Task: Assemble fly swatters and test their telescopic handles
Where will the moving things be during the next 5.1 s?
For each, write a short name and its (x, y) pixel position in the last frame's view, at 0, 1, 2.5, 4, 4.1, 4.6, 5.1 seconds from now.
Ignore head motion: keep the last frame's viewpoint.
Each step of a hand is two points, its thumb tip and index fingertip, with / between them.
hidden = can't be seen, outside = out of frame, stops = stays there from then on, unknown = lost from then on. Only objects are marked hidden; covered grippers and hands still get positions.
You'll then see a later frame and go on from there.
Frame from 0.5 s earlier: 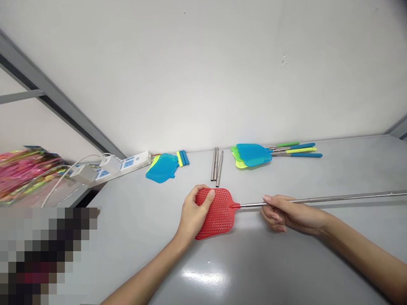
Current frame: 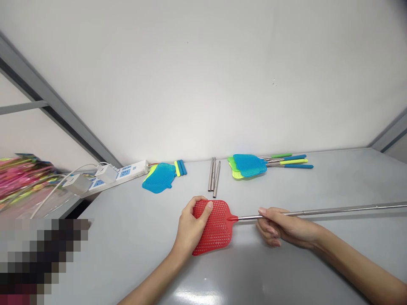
red fly swatter with telescopic metal handle: (217, 225) (220, 224) (223, 227) (210, 210) (211, 213) (208, 215) (206, 220)
left hand: (212, 202)/(210, 202) (212, 202)/(210, 201) (218, 205)/(222, 209) (205, 192)/(209, 194) (206, 194)/(211, 196) (206, 197)/(210, 200) (207, 202)/(209, 204)
right hand: (260, 208)/(277, 233) (259, 205)/(275, 232) (258, 204)/(269, 232) (311, 184)/(322, 194) (311, 185)/(322, 196) (312, 187)/(320, 199) (305, 189)/(312, 204)

